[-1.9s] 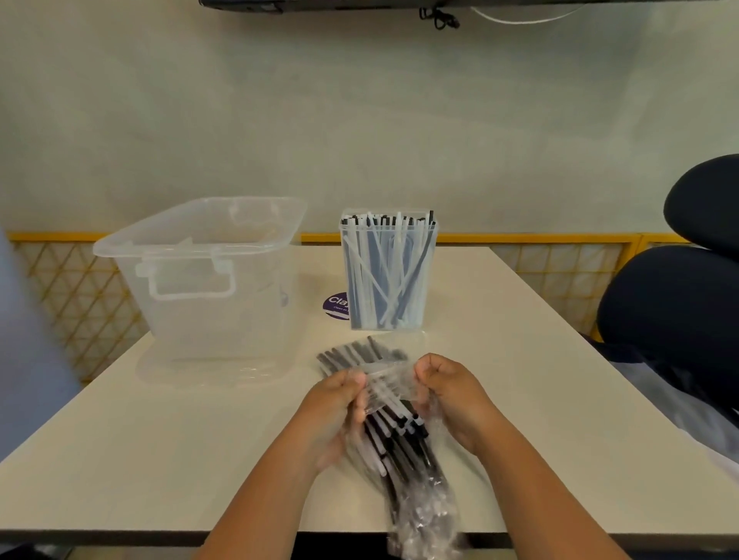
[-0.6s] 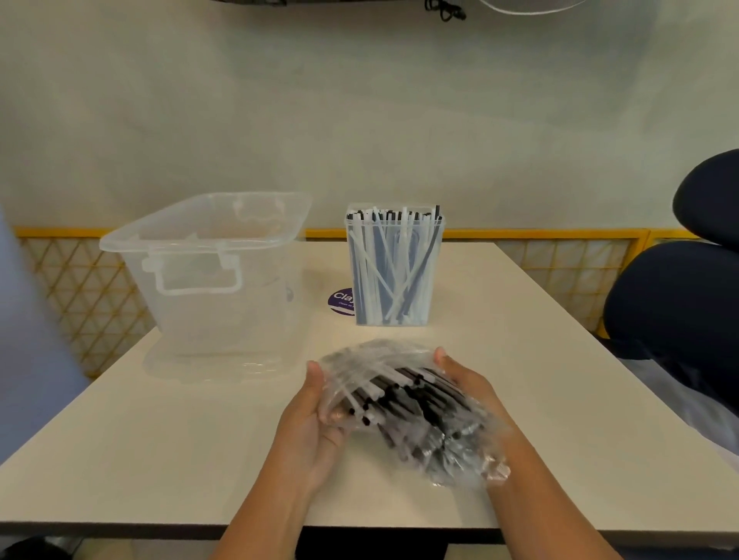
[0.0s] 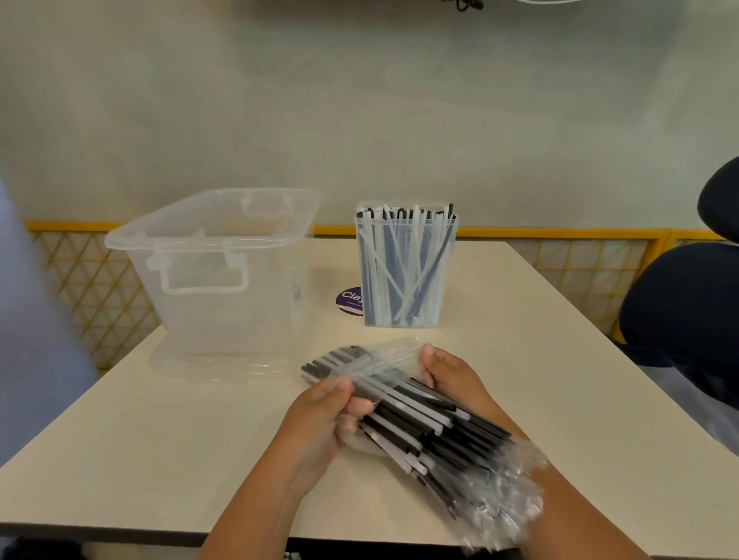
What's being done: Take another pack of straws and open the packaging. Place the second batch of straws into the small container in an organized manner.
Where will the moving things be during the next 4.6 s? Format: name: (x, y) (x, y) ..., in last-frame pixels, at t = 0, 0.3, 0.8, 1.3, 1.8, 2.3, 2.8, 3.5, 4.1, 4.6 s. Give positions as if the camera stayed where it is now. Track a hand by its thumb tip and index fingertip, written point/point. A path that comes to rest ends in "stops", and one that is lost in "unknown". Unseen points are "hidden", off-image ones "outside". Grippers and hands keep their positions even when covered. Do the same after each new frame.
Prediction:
clear plastic pack of black and white straws: (416, 425) (399, 415) (367, 387) (360, 397) (361, 406) stops
bunch of wrapped straws: hidden hidden hidden hidden hidden hidden (384, 357) (398, 342) (431, 239) (408, 235)
left hand: (350, 380)/(369, 381) (345, 375)/(354, 374) (375, 382)/(363, 396) (388, 393)/(387, 352) (412, 419)/(398, 374) (414, 385)/(410, 372) (429, 375)/(416, 362) (432, 350)/(436, 339) (457, 201)/(453, 208) (447, 197)/(384, 132)
right hand: (416, 338)/(415, 384) (390, 343)/(389, 361) (472, 330)/(462, 329) (438, 335)/(436, 361) (422, 387)/(449, 343) (436, 396)/(464, 337) (482, 351)/(477, 337) (475, 363)/(463, 330) (473, 352)/(475, 327) (374, 182)/(392, 178)

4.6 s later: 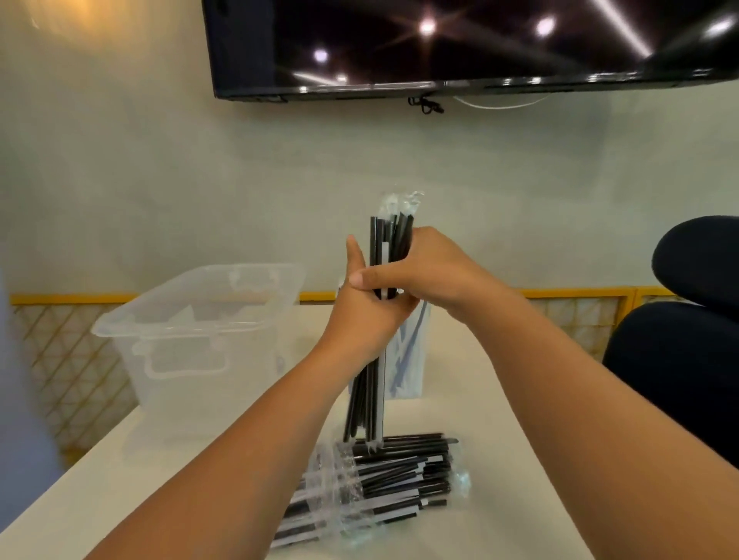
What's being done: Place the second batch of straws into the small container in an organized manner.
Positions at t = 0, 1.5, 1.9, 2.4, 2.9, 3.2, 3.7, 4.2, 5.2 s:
bunch of wrapped straws: (378, 323) (385, 259) (368, 314) (359, 317) (356, 326) stops
bunch of wrapped straws: hidden hidden hidden hidden hidden hidden hidden (356, 446) (382, 414)
left hand: (414, 283)/(358, 228) (380, 292)/(349, 267) (378, 297)/(347, 274) (376, 299)/(345, 273) (374, 307)/(330, 273) (373, 312)/(326, 274) (398, 459)/(396, 419) (391, 445)/(382, 445) (414, 417)/(420, 410)
right hand: (346, 277)/(364, 271) (373, 216)/(384, 218) (355, 279)/(364, 278) (346, 283)/(358, 282) (344, 299)/(359, 297) (357, 255)/(372, 253) (419, 386)/(415, 378) (472, 414)/(451, 402) (497, 415)/(458, 403)

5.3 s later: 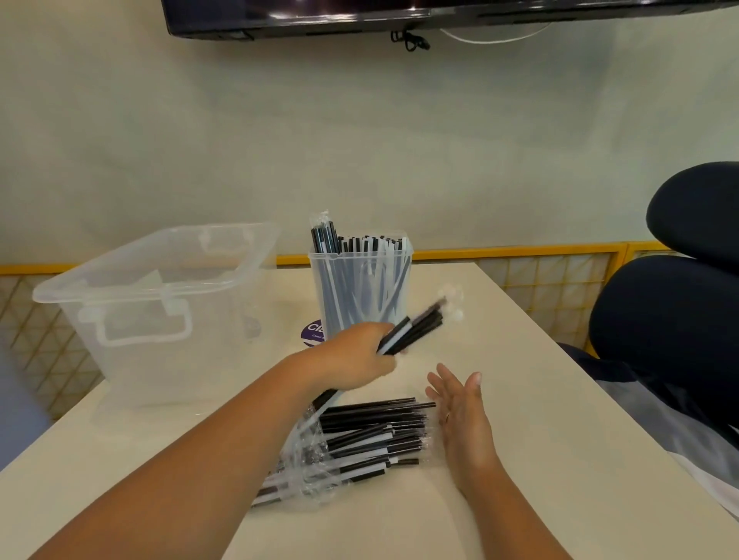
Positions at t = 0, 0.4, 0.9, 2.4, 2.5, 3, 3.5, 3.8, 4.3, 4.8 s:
bunch of wrapped straws: (364, 364) (356, 285) (352, 291) (352, 239) (350, 263) (349, 288) (343, 282) (343, 282) hidden hidden
left hand: (399, 358)/(409, 349) (377, 244)/(379, 253) (382, 250)/(360, 218) (330, 246)/(335, 245) (330, 244)/(337, 239) (332, 243)/(335, 229) (332, 254)/(336, 231) (364, 392)/(371, 368) (365, 451)/(367, 416) (367, 446)/(356, 420)
right hand: (472, 373)/(433, 363) (417, 375)/(407, 369) (305, 234)/(322, 231) (338, 205)/(349, 209) (333, 229)/(347, 231) (333, 255)/(358, 251) (361, 225)/(372, 216) (368, 360)/(385, 325) (384, 417)/(389, 388) (395, 403)/(399, 381)

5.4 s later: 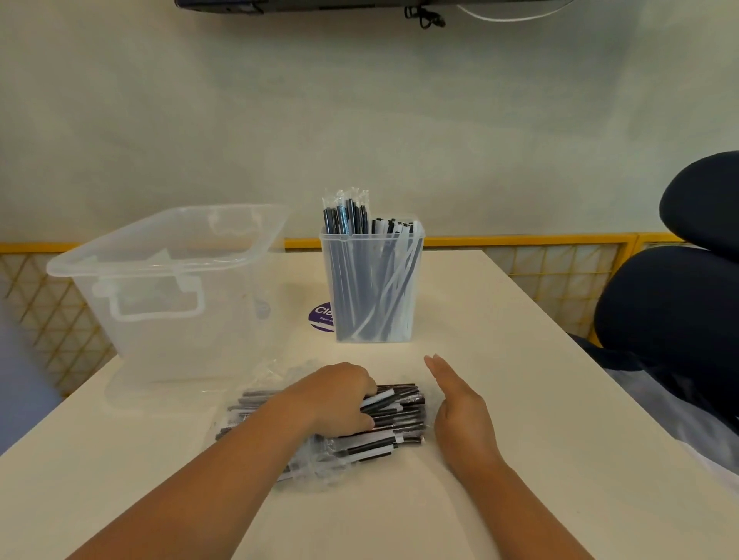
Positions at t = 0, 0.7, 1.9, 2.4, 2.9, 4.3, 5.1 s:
bunch of wrapped straws: (335, 412) (348, 393) (426, 206) (396, 181) (383, 155) (386, 248) (383, 272)
left hand: (376, 416)/(362, 407) (389, 390)/(383, 392) (394, 236)/(367, 222) (382, 260)/(373, 285) (383, 240)/(379, 254) (342, 236)/(344, 238) (373, 218)/(362, 237)
right hand: (451, 401)/(424, 354) (442, 397)/(421, 355) (380, 206)/(390, 227) (374, 117)/(387, 119) (362, 82)/(359, 113) (366, 215)/(379, 203) (364, 219)/(372, 197)

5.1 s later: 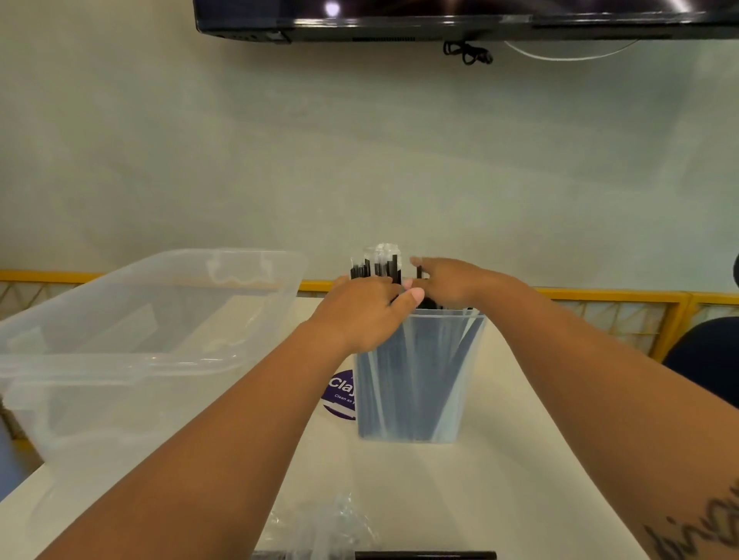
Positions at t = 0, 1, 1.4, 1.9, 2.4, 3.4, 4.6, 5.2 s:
bunch of wrapped straws: (421, 346) (438, 365) (438, 365) (438, 365) (438, 365) hidden hidden hidden
bunch of wrapped straws: hidden hidden hidden outside outside (523, 490) (457, 497) (507, 336)
left hand: (422, 288)/(401, 306) outside outside outside outside (501, 328)/(508, 333) (478, 452)/(451, 409) (507, 348)/(502, 355)
right hand: (403, 281)/(411, 251) outside/(476, 527) (555, 529)/(510, 511) (550, 531)/(507, 522) (555, 532)/(503, 514) (516, 510)/(472, 489) (398, 411)/(422, 402) (431, 251)/(456, 247)

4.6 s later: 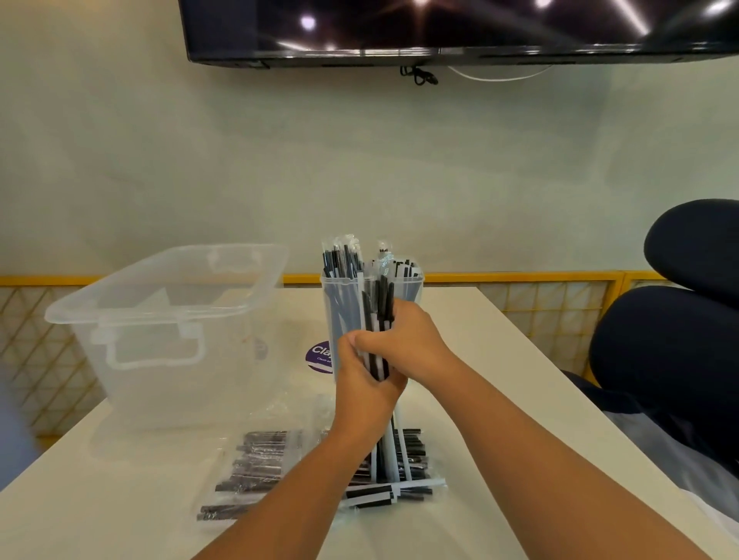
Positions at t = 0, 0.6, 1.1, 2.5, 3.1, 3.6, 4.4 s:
bunch of wrapped straws: (382, 375) (389, 268) (413, 146) (402, 302) stops
bunch of wrapped black straws: hidden hidden hidden hidden (331, 441) (348, 416) (381, 311)
left hand: (405, 362)/(383, 331) (415, 290)/(409, 292) (373, 252)/(364, 257) (378, 368)/(377, 328) (361, 459)/(366, 443) (384, 426)/(383, 423) (405, 289)/(404, 284)
right hand: (350, 333)/(362, 324) (362, 230)/(375, 227) (415, 121)/(433, 124) (445, 317)/(441, 313) (444, 397)/(421, 391) (466, 395)/(435, 386) (440, 346)/(435, 343)

